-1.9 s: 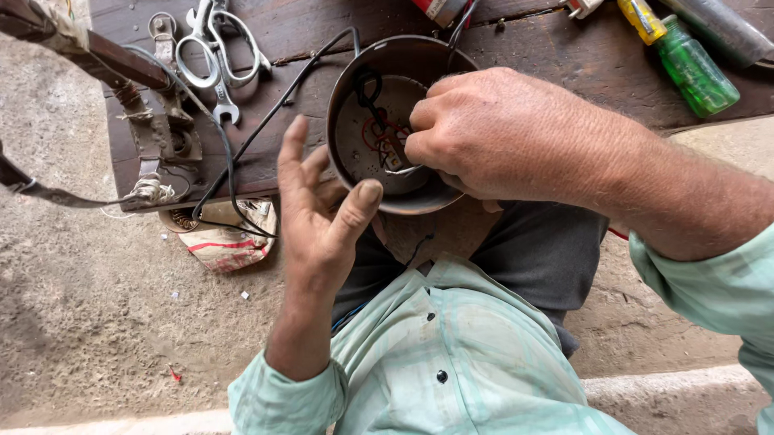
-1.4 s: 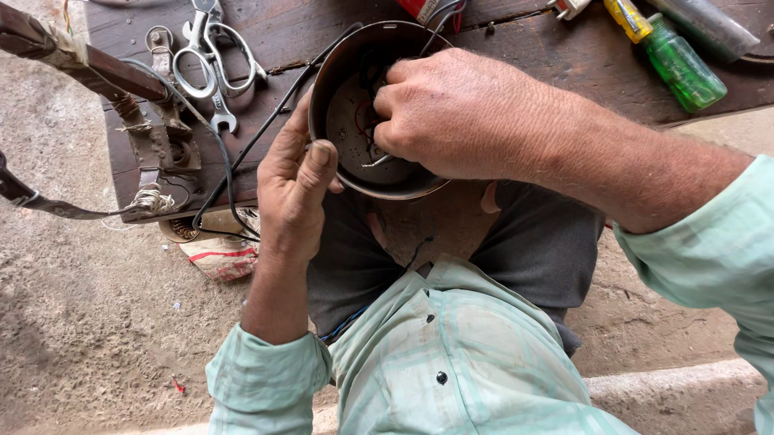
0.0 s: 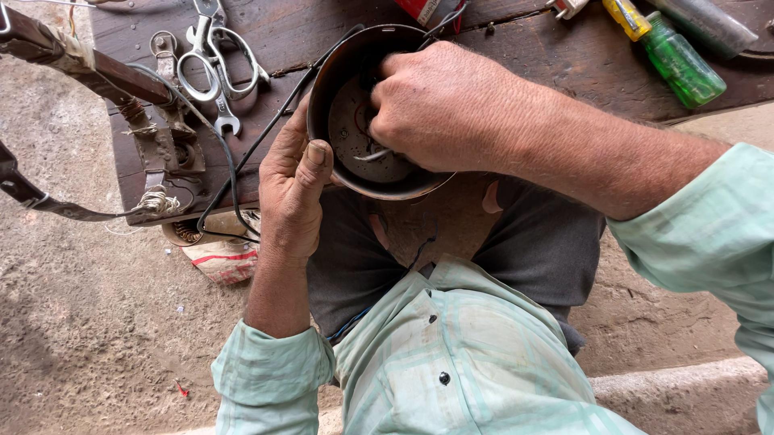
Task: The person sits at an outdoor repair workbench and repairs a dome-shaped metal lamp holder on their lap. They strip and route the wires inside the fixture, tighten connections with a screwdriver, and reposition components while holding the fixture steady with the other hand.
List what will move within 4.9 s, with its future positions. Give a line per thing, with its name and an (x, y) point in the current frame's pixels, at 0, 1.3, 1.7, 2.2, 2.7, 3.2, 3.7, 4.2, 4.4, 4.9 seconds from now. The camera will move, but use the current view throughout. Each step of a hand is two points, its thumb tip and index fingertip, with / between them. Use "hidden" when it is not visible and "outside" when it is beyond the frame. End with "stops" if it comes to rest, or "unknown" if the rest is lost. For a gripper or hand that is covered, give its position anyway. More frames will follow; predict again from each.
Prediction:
round metal lamp holder housing: (392, 112) (392, 110) (392, 110) (391, 111) (385, 115) (375, 119) (372, 120) (375, 119) (380, 117) (397, 121)
left hand: (323, 148)/(316, 93) (322, 156)/(317, 96) (323, 166)/(315, 98) (320, 160)/(315, 102) (313, 162)/(309, 107) (302, 163)/(307, 119) (295, 165)/(304, 118) (299, 162)/(306, 119) (310, 169)/(312, 114) (332, 190)/(317, 106)
right hand: (399, 138)/(401, 120) (416, 133)/(411, 129) (414, 136)/(410, 130) (400, 132)/(403, 130) (395, 133)/(397, 131) (384, 139)/(388, 134) (377, 141)/(382, 135) (383, 138)/(388, 135) (383, 139)/(390, 136) (389, 134)/(398, 133)

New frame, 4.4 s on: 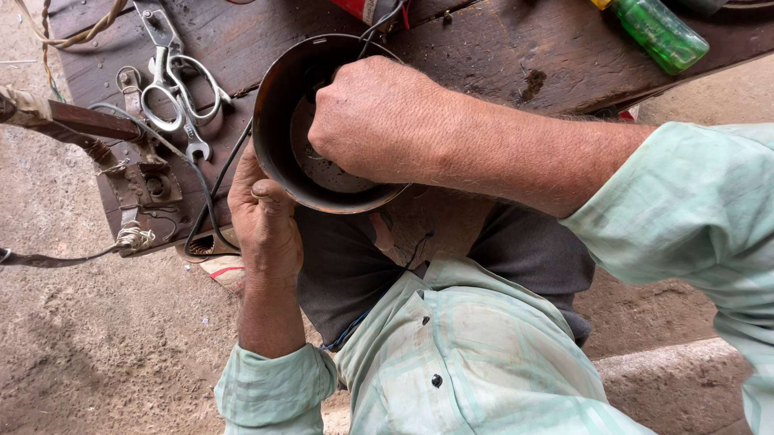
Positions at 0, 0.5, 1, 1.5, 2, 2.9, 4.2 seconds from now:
round metal lamp holder housing: (339, 123) (354, 127) (355, 124) (362, 123) (354, 119) stops
yellow tester screwdriver: (601, 2) (601, 2) (601, 2) (601, 2) (601, 2) outside (343, 162)
left hand: (267, 188)/(273, 128) (286, 208)/(274, 120) (289, 205)/(275, 117) (295, 205)/(274, 116) (292, 204)/(271, 111) (283, 199)/(288, 115) (294, 199)/(284, 118)
right hand: (345, 145)/(353, 141) (350, 140)/(361, 137) (356, 141)/(366, 138) (372, 139)/(381, 137) (377, 186)/(331, 125) (589, 14)/outside (407, 208)/(338, 161)

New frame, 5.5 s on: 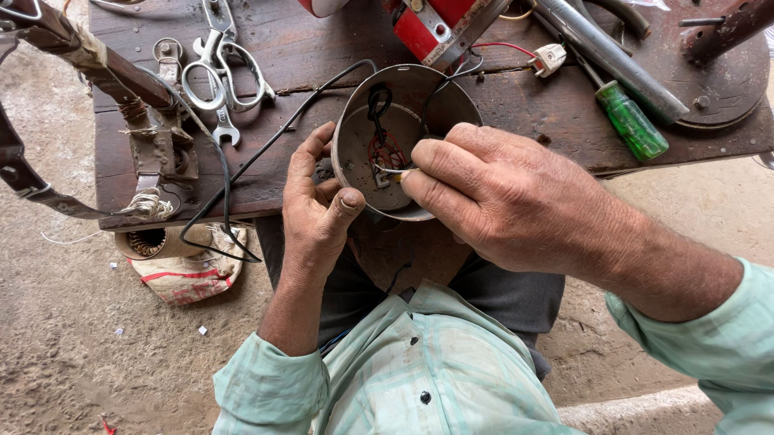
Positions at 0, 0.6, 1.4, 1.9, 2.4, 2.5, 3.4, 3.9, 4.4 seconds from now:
yellow tester screwdriver: (409, 176) hidden hidden hidden (413, 183) (417, 184) (430, 187) (451, 219) (425, 223)
left hand: (351, 201)/(327, 129) (348, 205)/(326, 129) (353, 208)/(328, 131) (364, 204)/(324, 147) (372, 207)/(326, 157) (376, 212)/(326, 159) (378, 212)/(326, 167) stops
right hand: (448, 214)/(411, 173) (417, 203)/(401, 167) (408, 204)/(403, 167) (419, 201)/(428, 170) (433, 203)/(449, 181) (425, 207)/(448, 180) (425, 205)/(460, 178) (468, 193)/(458, 176) (437, 182)/(443, 174)

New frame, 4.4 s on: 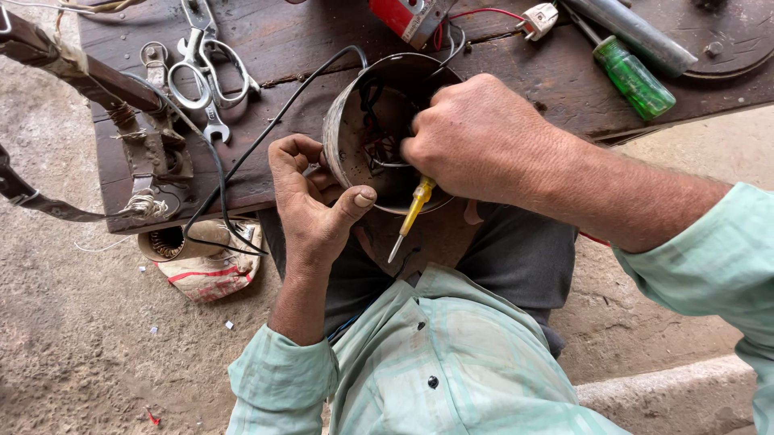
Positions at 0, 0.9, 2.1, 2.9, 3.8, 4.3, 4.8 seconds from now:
round metal lamp holder housing: (397, 133) (388, 132) (394, 116) (388, 114) (388, 113) (384, 115) (384, 123)
yellow tester screwdriver: (418, 202) (424, 201) (387, 175) (366, 163) (370, 155) (192, 218) (296, 225)
left hand: (368, 195)/(315, 148) (348, 193)/(300, 144) (339, 168)/(314, 118) (329, 161)/(313, 108) (353, 189)/(321, 151) (92, 216)/(157, 199) (356, 193)/(328, 181)
right hand: (427, 158)/(433, 150) (420, 187)/(417, 163) (420, 168)/(392, 159) (410, 145)/(393, 133) (409, 137)/(390, 118) (393, 146)/(381, 132) (404, 158)/(385, 145)

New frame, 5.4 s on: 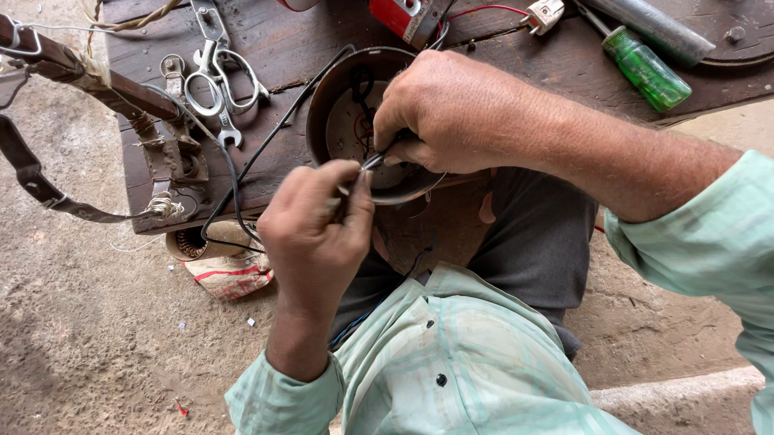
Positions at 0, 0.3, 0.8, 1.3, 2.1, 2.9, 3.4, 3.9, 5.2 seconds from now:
yellow tester screwdriver: (313, 221) (318, 220) (326, 211) stops
left hand: (365, 178)/(339, 166) (325, 167)/(306, 137) (329, 170)/(346, 154) (325, 168)/(337, 147) (324, 166)/(338, 149) (320, 165)/(335, 151) (320, 167)/(335, 156) stops
right hand: (401, 157)/(380, 143) (410, 139)/(388, 136) (432, 128)/(424, 126) (406, 119)/(405, 114) (395, 115)/(401, 111) (386, 124)/(389, 123) (404, 125)/(398, 123) (387, 120)/(392, 113) (378, 117)/(383, 113)

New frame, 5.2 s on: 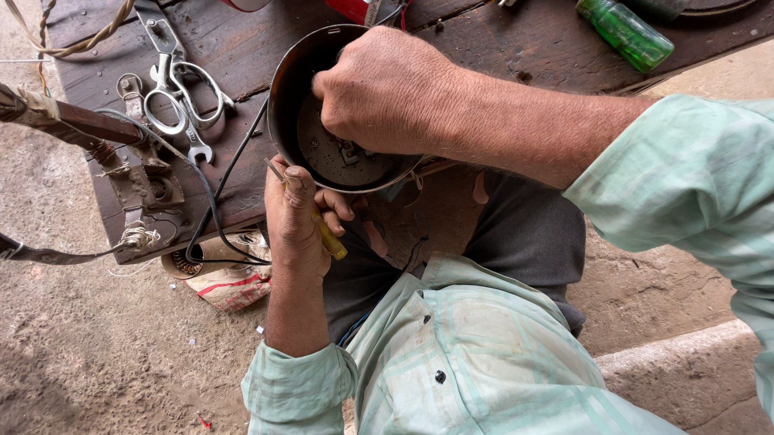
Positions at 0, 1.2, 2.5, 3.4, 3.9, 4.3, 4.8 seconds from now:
right hand: (349, 111)/(354, 106) (355, 116)/(354, 110) (353, 114)/(357, 109) (351, 112)/(355, 114) (350, 111)/(357, 109) (353, 116)/(357, 113) (361, 122)/(353, 120)

